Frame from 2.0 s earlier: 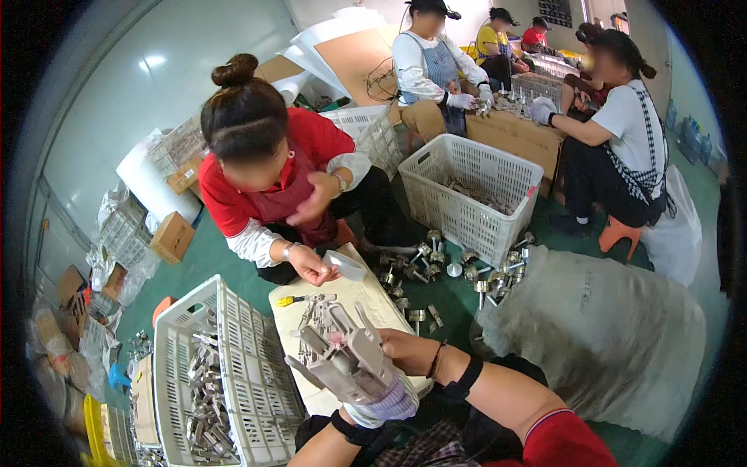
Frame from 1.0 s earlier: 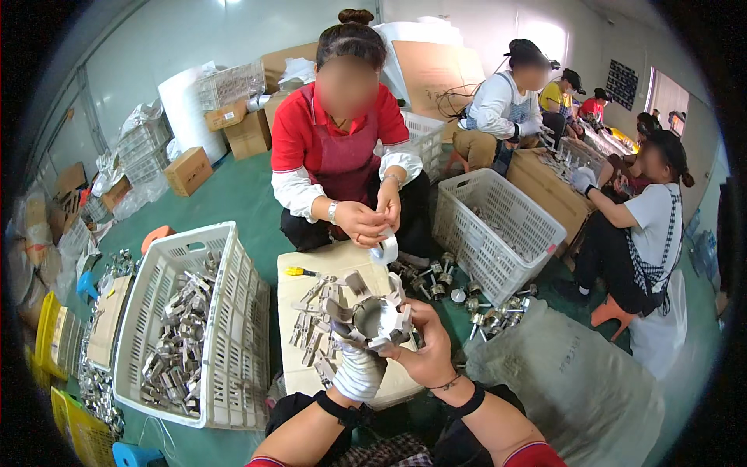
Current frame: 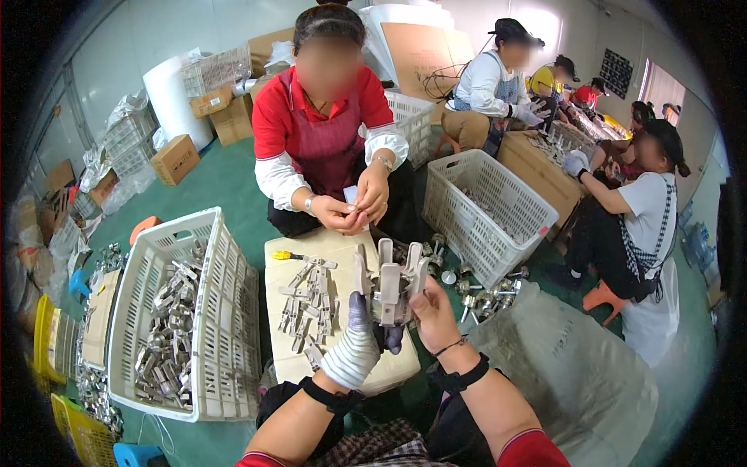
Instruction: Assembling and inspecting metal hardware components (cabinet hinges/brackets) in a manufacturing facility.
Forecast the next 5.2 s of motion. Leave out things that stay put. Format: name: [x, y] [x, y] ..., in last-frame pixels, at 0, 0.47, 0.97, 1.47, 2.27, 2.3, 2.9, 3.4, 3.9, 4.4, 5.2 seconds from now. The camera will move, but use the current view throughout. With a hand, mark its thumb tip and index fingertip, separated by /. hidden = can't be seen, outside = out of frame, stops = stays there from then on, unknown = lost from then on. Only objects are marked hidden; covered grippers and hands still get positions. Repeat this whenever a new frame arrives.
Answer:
round metal hub with upright plates: [389, 287] [376, 292] [386, 284] hidden hidden hidden [295, 350] [306, 316] [149, 338] hidden hidden
left hand: [343, 294]/[394, 294] [339, 294]/[376, 285] [322, 327]/[342, 311] [280, 401]/[280, 384] [291, 404]/[290, 392] [292, 404]/[291, 392] [303, 382]/[306, 372] [373, 423]/[360, 421] [383, 425]/[371, 413] [359, 326]/[367, 336] [376, 268]/[383, 277]
right hand: [406, 300]/[402, 276] [391, 304]/[395, 283] [350, 331]/[344, 318] [230, 418]/[219, 400] [237, 420]/[221, 388] [237, 420]/[222, 388] [284, 385]/[289, 328] [302, 313]/[302, 312] [176, 314]/[181, 312] [417, 298]/[404, 296] [467, 307]/[455, 305]

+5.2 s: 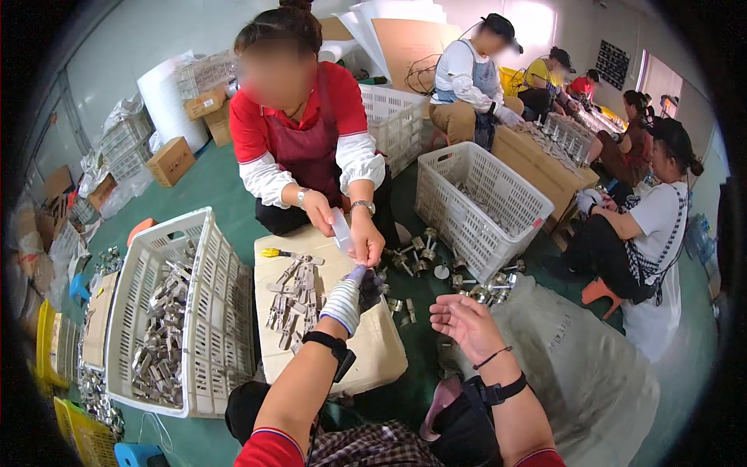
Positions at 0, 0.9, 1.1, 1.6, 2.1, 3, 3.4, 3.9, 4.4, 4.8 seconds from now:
strip of clear adhesive tape: [350, 255] [356, 298] [355, 306] [365, 301] [367, 299] hidden hidden [359, 294] [376, 297] [375, 295]
flat metal hinge plate: hidden hidden hidden hidden hidden hidden [319, 317] [353, 309] [415, 334] [408, 344]
left hand: [363, 262]/[371, 272] [380, 342]/[383, 344] [372, 351]/[377, 352] [393, 369]/[400, 371] [401, 374]/[406, 374] [438, 373]/[441, 372] [417, 366]/[425, 366] [403, 370]/[410, 371] stops

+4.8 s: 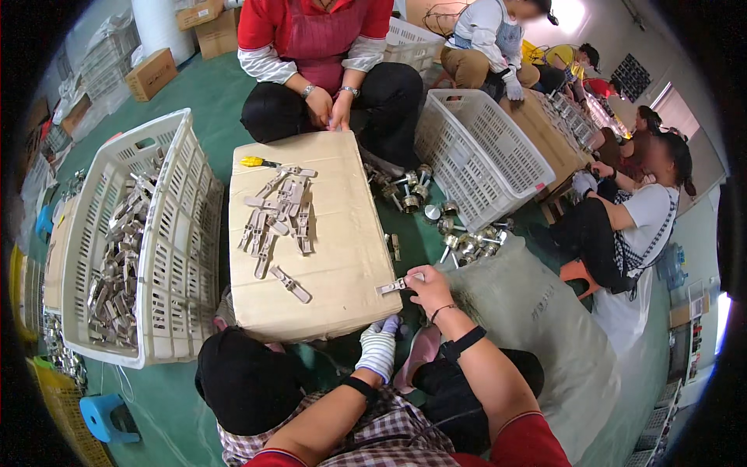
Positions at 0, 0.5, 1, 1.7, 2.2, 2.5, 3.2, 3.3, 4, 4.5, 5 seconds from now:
flat metal hinge plate: [291, 284] [291, 284] [291, 284] [291, 284] [291, 284] [291, 284] [291, 284] [291, 284] [384, 247] [396, 262] [390, 267]
right hand: [406, 279]/[408, 275] [404, 280]/[406, 275] [404, 279]/[406, 277] [403, 280]/[406, 276] [403, 282]/[404, 280] [403, 283]/[405, 282] [340, 285]/[341, 272] [316, 286]/[319, 276] [398, 250]/[396, 247] [407, 256]/[407, 255] [401, 262]/[402, 262]

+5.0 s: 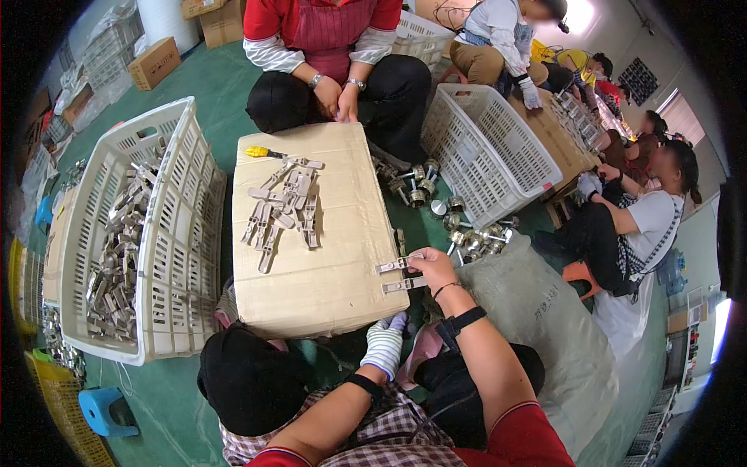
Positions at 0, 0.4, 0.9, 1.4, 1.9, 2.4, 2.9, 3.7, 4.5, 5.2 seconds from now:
strip of clear adhesive tape: [375, 216] [376, 216] [374, 217] [375, 217] [376, 217] [363, 200] [364, 193] [373, 214] stops
flat metal hinge plate: hidden hidden hidden hidden [313, 221] [313, 221] [320, 226] [396, 241] [394, 249] [393, 248]
right hand: [407, 259]/[409, 258] [408, 260]/[408, 258] [408, 261]/[407, 260] [407, 264]/[406, 262] [413, 258]/[413, 254] [336, 226]/[322, 215] [337, 224]/[331, 216] [409, 236]/[409, 231] [405, 245]/[406, 243] [403, 243]/[403, 242]

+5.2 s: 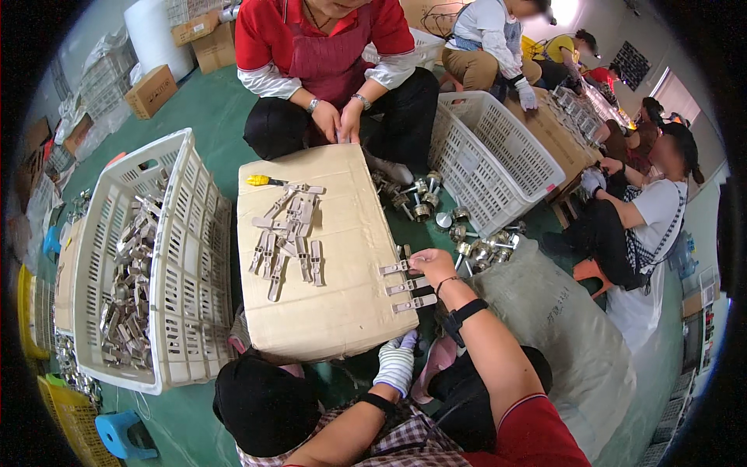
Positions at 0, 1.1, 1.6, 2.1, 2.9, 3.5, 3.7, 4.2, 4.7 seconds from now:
strip of clear adhesive tape: [376, 235] [373, 236] [374, 235] [373, 235] [371, 223] [363, 210] [370, 226] [374, 232] [374, 233]
flat metal hinge plate: [317, 263] [317, 263] [317, 263] [317, 263] [317, 263] [336, 254] [385, 234] [394, 248] [393, 251]
right hand: [410, 260]/[410, 259] [405, 263]/[406, 264] [413, 272]/[419, 277] [411, 281]/[420, 277] [353, 262]/[355, 252] [337, 257]/[344, 240] [386, 232]/[392, 227] [402, 243]/[404, 241] [400, 246]/[402, 243]

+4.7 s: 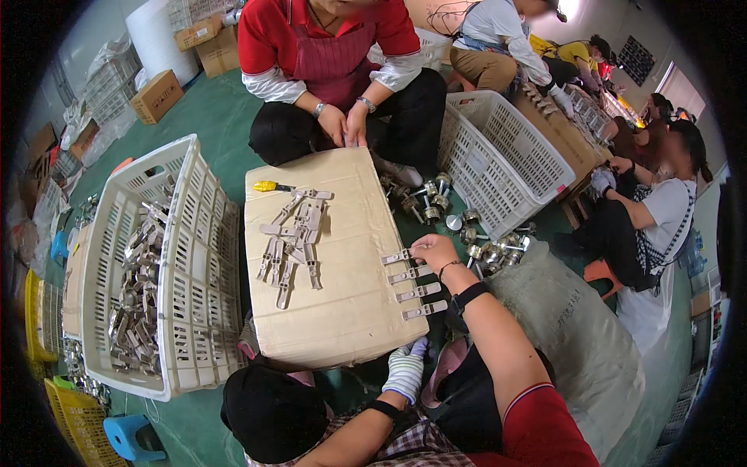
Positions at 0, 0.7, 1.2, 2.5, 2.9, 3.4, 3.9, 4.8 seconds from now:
flat metal hinge plate: [313, 267] [313, 267] [313, 267] [311, 268] [324, 277] [404, 226] [401, 237] [397, 240]
right hand: [410, 250]/[411, 247] [411, 251]/[413, 249] [410, 251]/[412, 250] [322, 260]/[309, 253] [344, 264]/[338, 259] [418, 223]/[418, 221] [414, 230]/[413, 231] [411, 231]/[411, 232]

